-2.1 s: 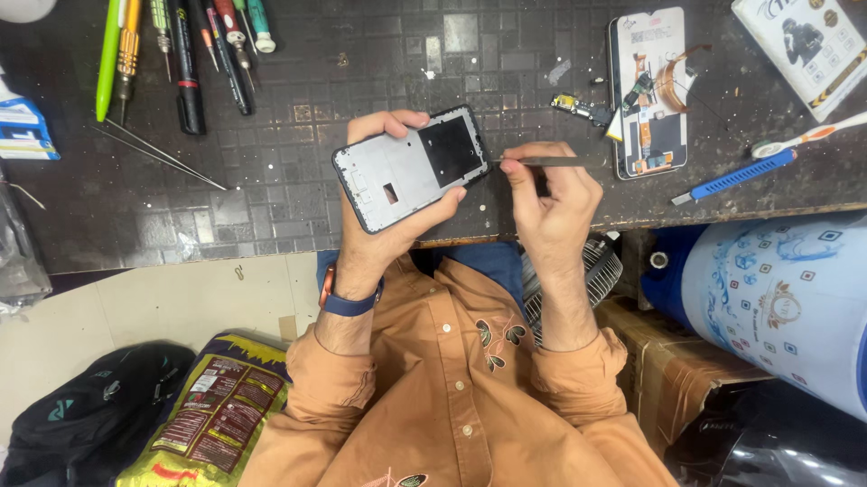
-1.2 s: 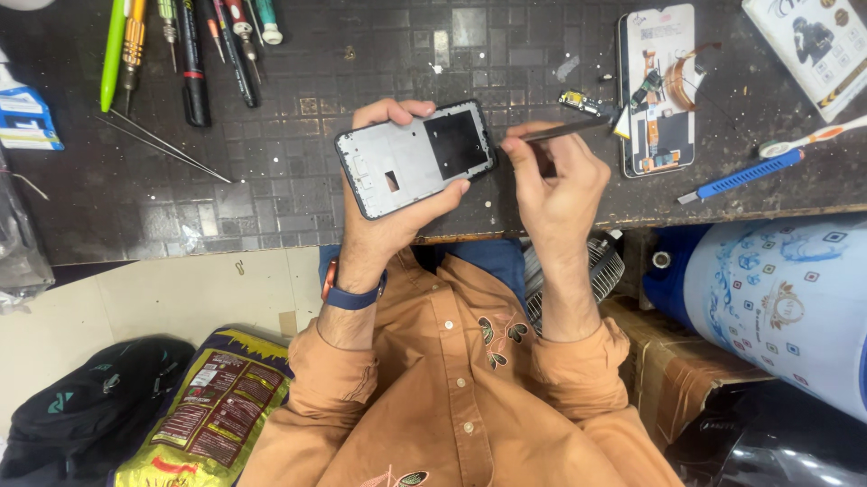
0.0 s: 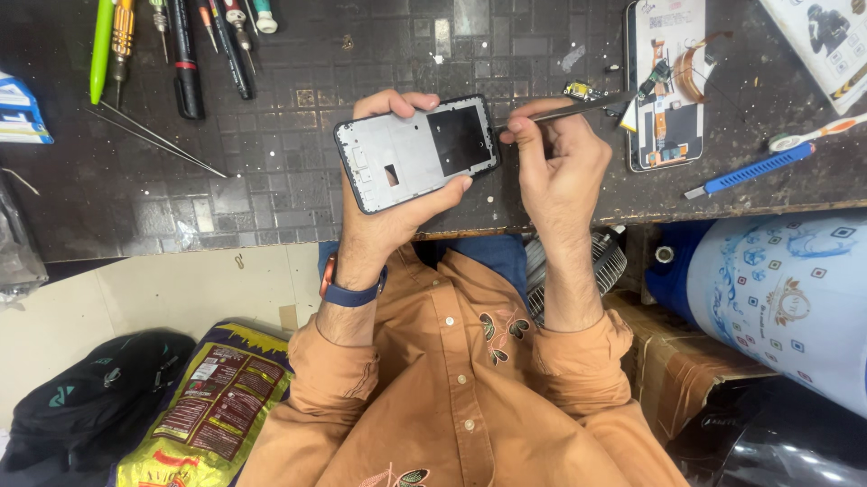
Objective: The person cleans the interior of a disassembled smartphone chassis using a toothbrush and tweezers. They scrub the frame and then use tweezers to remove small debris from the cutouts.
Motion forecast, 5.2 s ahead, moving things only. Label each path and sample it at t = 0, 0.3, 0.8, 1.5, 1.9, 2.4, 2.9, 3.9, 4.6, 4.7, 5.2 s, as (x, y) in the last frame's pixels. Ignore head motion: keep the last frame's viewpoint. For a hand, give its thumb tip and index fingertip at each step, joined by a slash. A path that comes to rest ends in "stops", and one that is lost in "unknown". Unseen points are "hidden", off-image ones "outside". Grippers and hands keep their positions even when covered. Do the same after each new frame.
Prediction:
smartphone chassis with silver plate: (416, 153) (417, 152) (417, 152) (411, 153) (412, 152) (414, 150) (413, 151) (413, 150) (407, 150) (402, 146) (398, 143)
flat metal tweezers: (566, 111) (570, 114) (563, 116) (557, 67) (556, 78) (546, 74) (549, 74) (542, 55) (567, 65) (581, 82) (548, 107)
left hand: (467, 184)/(413, 112) (468, 184)/(414, 113) (468, 183)/(414, 113) (463, 181)/(408, 111) (463, 182)/(408, 113) (465, 179)/(407, 117) (465, 177)/(406, 117) (464, 178)/(409, 109) (453, 174)/(406, 105) (427, 165)/(409, 111) (424, 160)/(404, 104)
right hand: (516, 113)/(519, 115) (519, 120)/(523, 120) (518, 118)/(519, 120) (507, 79)/(509, 78) (502, 83)/(505, 86) (501, 80)/(504, 79) (506, 82)/(503, 81) (484, 77)/(492, 76) (531, 85)/(513, 84) (535, 96)/(520, 91) (513, 118)/(510, 122)

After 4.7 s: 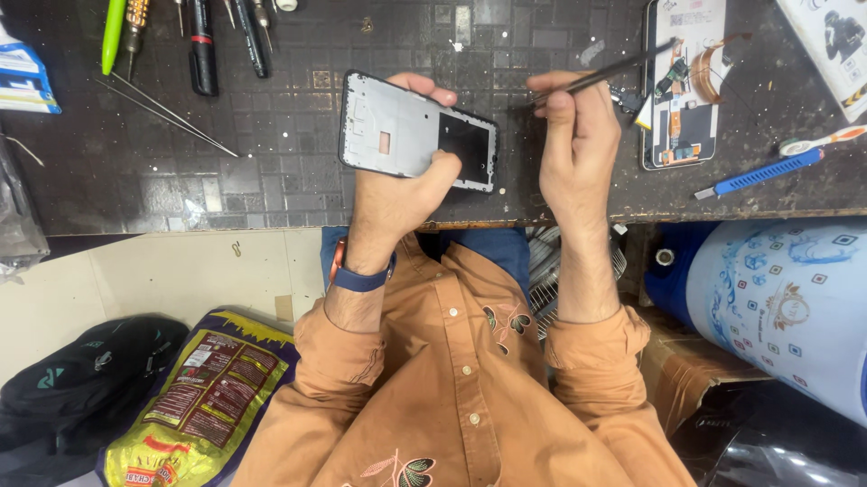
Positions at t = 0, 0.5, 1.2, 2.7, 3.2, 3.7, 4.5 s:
flat metal tweezers: (603, 73) (567, 97) (569, 104) (564, 110) (563, 116) (555, 125) (547, 110)
right hand: (556, 86)/(539, 81) (531, 108)/(527, 112) (529, 114)/(528, 116) (520, 117)/(526, 115) (519, 122)/(524, 122) (509, 122)/(512, 119) (502, 114)/(504, 111)

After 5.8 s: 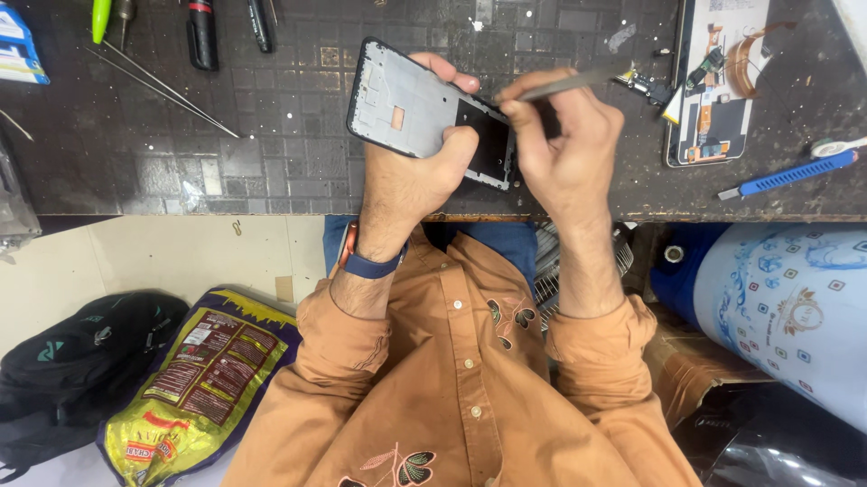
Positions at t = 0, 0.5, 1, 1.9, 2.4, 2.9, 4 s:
flat metal tweezers: (559, 85) (574, 97) (546, 67) (543, 79) (489, 88) (469, 98) (808, 39)
left hand: (457, 129)/(447, 71) (456, 128)/(446, 68) (456, 130)/(451, 69) (455, 129)/(445, 66) (455, 136)/(448, 63) (454, 134)/(446, 63) (446, 133)/(437, 47)
right hand: (511, 92)/(513, 89) (523, 104)/(525, 100) (486, 83)/(492, 74) (500, 95)/(501, 92) (481, 101)/(486, 92) (497, 96)/(493, 81) outside/(858, 142)

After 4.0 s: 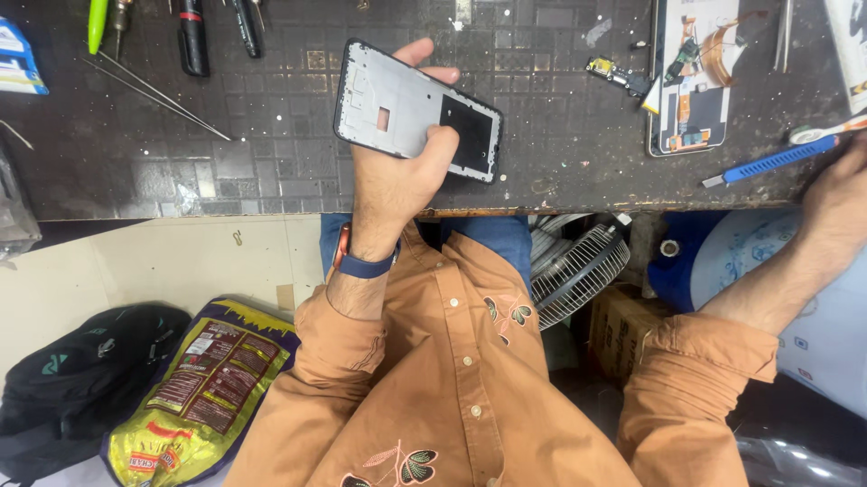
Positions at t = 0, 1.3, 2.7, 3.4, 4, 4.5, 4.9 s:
smartphone chassis with silver plate: (417, 111) (433, 133) (440, 121) (437, 120) (470, 121) (500, 196) (451, 126)
white and orange toothbrush: (853, 124) (550, 219) (492, 75) (487, 99) (578, 191) (597, 110) (556, 89)
left hand: (436, 133)/(423, 50) (444, 101)/(426, 79) (451, 94)/(412, 81) (447, 86)/(405, 73) (458, 130)/(441, 105) (422, 240)/(459, 203) (445, 143)/(431, 134)
right hand: (864, 144)/(848, 128) (553, 234)/(551, 201) (517, 126)/(496, 74) (513, 153)/(492, 98) (538, 198)/(565, 165) (555, 115)/(552, 119) (540, 144)/(548, 74)

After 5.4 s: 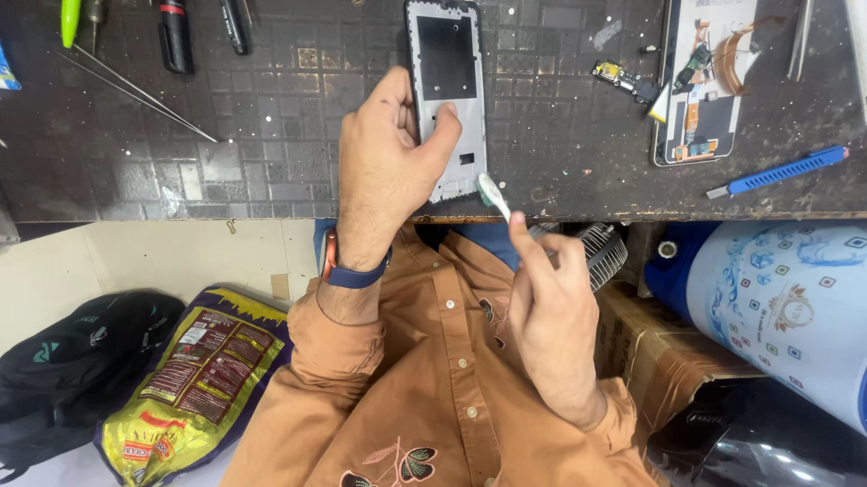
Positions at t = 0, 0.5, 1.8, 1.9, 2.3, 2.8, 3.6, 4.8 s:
smartphone chassis with silver plate: (448, 101) (433, 113) (135, 235) (132, 241) (125, 256) (95, 246) (442, 97) (412, 83)
white and orange toothbrush: (523, 231) (555, 87) (368, 267) (495, 218) (390, 263) (423, 197) (565, 239) (565, 220)
left hand: (449, 105)/(432, 114) (437, 119)/(418, 124) (166, 277)/(68, 225) (165, 275)/(63, 225) (139, 283)/(17, 245) (104, 269)/(13, 239) (444, 100)/(441, 97) (452, 112)/(442, 104)
right hand: (526, 266)/(515, 217) (565, 161)/(571, 80) (427, 307)/(395, 263) (494, 274)/(503, 216) (428, 317)/(396, 269) (448, 260)/(438, 201) (555, 274)/(570, 238) (558, 264)/(582, 203)

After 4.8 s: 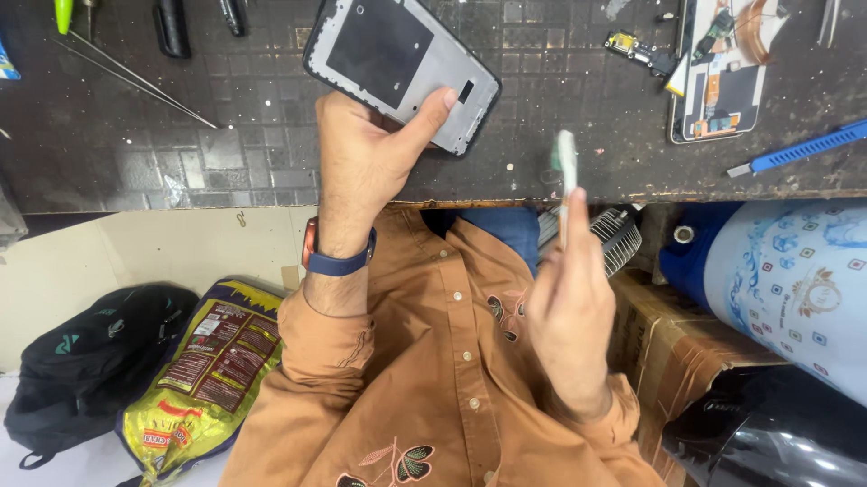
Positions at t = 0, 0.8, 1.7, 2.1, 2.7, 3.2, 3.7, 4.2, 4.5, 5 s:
smartphone chassis with silver plate: (404, 68) (407, 76) (400, 61) (488, 217) (415, 167) (399, 125) stops
white and orange toothbrush: (568, 210) (502, 175) (422, 269) (605, 153) (526, 122) (533, 146) (531, 234) (544, 228) (513, 174) (509, 195)
left hand: (446, 98)/(436, 89) (449, 102)/(442, 93) (439, 91)/(430, 79) (456, 248)/(466, 215) (408, 285)/(336, 39) (418, 143)/(393, 81) stops
right hand: (561, 256)/(585, 191) (494, 241)/(509, 169) (449, 319)/(430, 259) (562, 197)/(589, 154) (529, 169)/(499, 170) (536, 203)/(551, 131) (544, 290)/(537, 212) (547, 288)/(547, 209) (516, 238)/(519, 155) (509, 260)/(514, 177)

